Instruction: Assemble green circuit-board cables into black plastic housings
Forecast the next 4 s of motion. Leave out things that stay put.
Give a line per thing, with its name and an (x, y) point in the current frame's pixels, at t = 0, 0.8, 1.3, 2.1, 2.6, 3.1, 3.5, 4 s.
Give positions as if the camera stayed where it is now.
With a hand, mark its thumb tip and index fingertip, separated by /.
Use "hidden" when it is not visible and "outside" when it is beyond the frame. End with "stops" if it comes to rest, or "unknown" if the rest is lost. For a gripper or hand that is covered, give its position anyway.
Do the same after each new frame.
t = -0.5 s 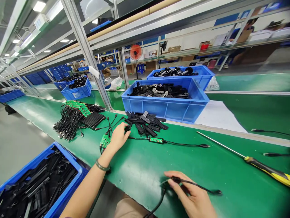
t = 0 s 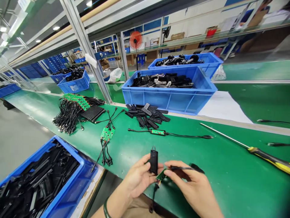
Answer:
green circuit-board cable: (162, 174) (159, 175) (155, 166) (154, 170) (153, 170) (154, 169) (148, 166) (150, 165)
black plastic housing: (154, 162) (162, 168) (155, 163) (154, 172) (154, 172) (154, 171) (148, 168) (150, 167)
left hand: (154, 162)/(156, 156) (163, 175)/(162, 174) (153, 168)/(157, 168) (152, 167)/(155, 166) (151, 167)/(155, 165) (152, 168)/(154, 166) (139, 168)/(144, 162) (140, 164)/(145, 163)
right hand: (165, 169)/(163, 167) (162, 168)/(159, 157) (159, 176)/(163, 190) (164, 172)/(160, 171) (167, 173)/(158, 169) (162, 169)/(157, 171) (158, 171)/(150, 168) (163, 168)/(151, 166)

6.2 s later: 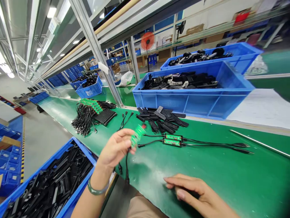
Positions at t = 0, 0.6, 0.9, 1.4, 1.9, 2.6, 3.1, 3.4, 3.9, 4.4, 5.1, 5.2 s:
green circuit-board cable: (137, 135) (186, 184) (180, 177) (180, 176) (181, 177) (181, 179) (183, 179) (183, 179) (168, 175) stops
black plastic housing: hidden hidden (157, 137) (178, 167) (182, 171) (183, 173) (183, 175) (184, 175) (168, 177) stops
left hand: (132, 144)/(134, 136) (150, 126)/(151, 126) (160, 141)/(155, 135) (175, 170)/(181, 167) (179, 173)/(187, 173) (188, 180)/(189, 178) (183, 179)/(185, 184) (180, 178)/(186, 183) (164, 173)/(168, 169) (164, 175)/(168, 170) stops
right hand: (176, 190)/(164, 179) (202, 180)/(194, 180) (185, 179)/(175, 176) (187, 171)/(183, 170) (187, 170)/(185, 171) (187, 172)/(185, 171) (185, 174)/(185, 171) (185, 174)/(186, 171) (181, 183)/(180, 183) (179, 180)/(170, 177) (181, 183)/(173, 179) (177, 181)/(170, 177)

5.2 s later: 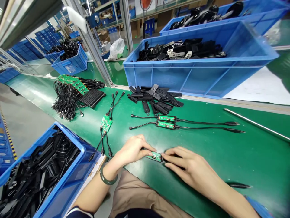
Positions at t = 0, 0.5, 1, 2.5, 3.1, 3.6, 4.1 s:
green circuit-board cable: (155, 156) (155, 158) (154, 158) (162, 128) (165, 129) stops
black plastic housing: (155, 159) (156, 160) (155, 160) (162, 131) (163, 131) stops
green circuit-board cable: hidden hidden hidden hidden (104, 124) (92, 111) (181, 178)
black plastic housing: hidden hidden hidden hidden (144, 117) (147, 154) (152, 155)
left hand: (154, 155)/(157, 151) (144, 154)/(148, 154) (146, 157)/(151, 158) (149, 173)/(155, 168) (107, 132)/(105, 126) (86, 119)/(91, 111) (147, 156)/(161, 144)
right hand: (166, 161)/(159, 156) (168, 162)/(158, 160) (169, 161)/(157, 159) (161, 120)/(158, 121) (148, 122)/(155, 130) (147, 168)/(150, 179) (192, 174)/(176, 157)

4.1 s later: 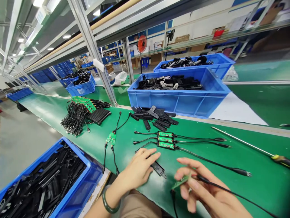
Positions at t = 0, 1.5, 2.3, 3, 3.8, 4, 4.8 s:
green circuit-board cable: (181, 182) (174, 183) (165, 178) (164, 177) (160, 175) (161, 175) (164, 170)
black plastic housing: (157, 167) (172, 179) (165, 181) (164, 179) (160, 178) (161, 177) (164, 172)
left hand: (152, 169)/(163, 157) (176, 185)/(175, 187) (159, 177)/(165, 173) (159, 177)/(165, 174) (147, 173)/(151, 173) (149, 173)/(155, 174) (151, 171)/(152, 169)
right hand: (188, 175)/(176, 165) (175, 177)/(171, 176) (175, 180)/(176, 185) (182, 189)/(169, 182) (174, 182)/(162, 177) (174, 182)/(161, 177) (174, 175)/(163, 171)

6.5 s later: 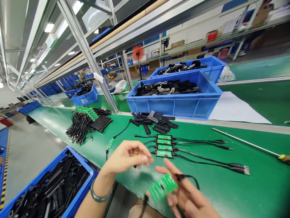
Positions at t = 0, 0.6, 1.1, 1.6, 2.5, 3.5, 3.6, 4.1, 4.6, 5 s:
green circuit-board cable: hidden (183, 196) (177, 198) (172, 194) (172, 194) (167, 184) (168, 184) (167, 185) (167, 185) (163, 182)
black plastic housing: hidden (142, 128) (164, 177) (170, 183) (171, 190) (168, 188) (169, 189) (169, 190) (168, 190) (164, 186)
left hand: (145, 152)/(147, 150) (145, 130)/(147, 128) (166, 177)/(167, 170) (170, 191)/(176, 181) (177, 199)/(181, 192) (162, 182)/(167, 178) (162, 182)/(167, 178) (162, 183)/(167, 179) (163, 183)/(168, 179) (151, 182)/(156, 177)

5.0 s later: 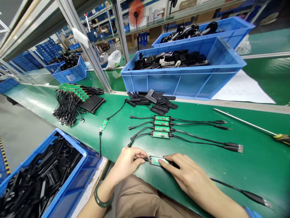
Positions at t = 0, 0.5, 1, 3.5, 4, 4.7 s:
green circuit-board cable: (157, 161) (158, 161) (158, 160) (162, 140) stops
black plastic housing: (157, 163) (158, 163) (158, 163) (162, 142) stops
green circuit-board cable: (104, 125) (104, 125) (104, 125) (169, 170) (164, 169) (163, 168)
black plastic housing: hidden hidden hidden (131, 116) (160, 161) (169, 165)
left hand: (145, 161)/(150, 157) (147, 160)/(152, 159) (148, 162)/(150, 155) (130, 117)/(130, 109) (159, 163)/(164, 155) (174, 178)/(175, 171)
right hand: (171, 166)/(159, 162) (174, 164)/(160, 161) (173, 164)/(160, 162) (181, 176)/(171, 172) (173, 172)/(171, 169) (167, 167)/(165, 155)

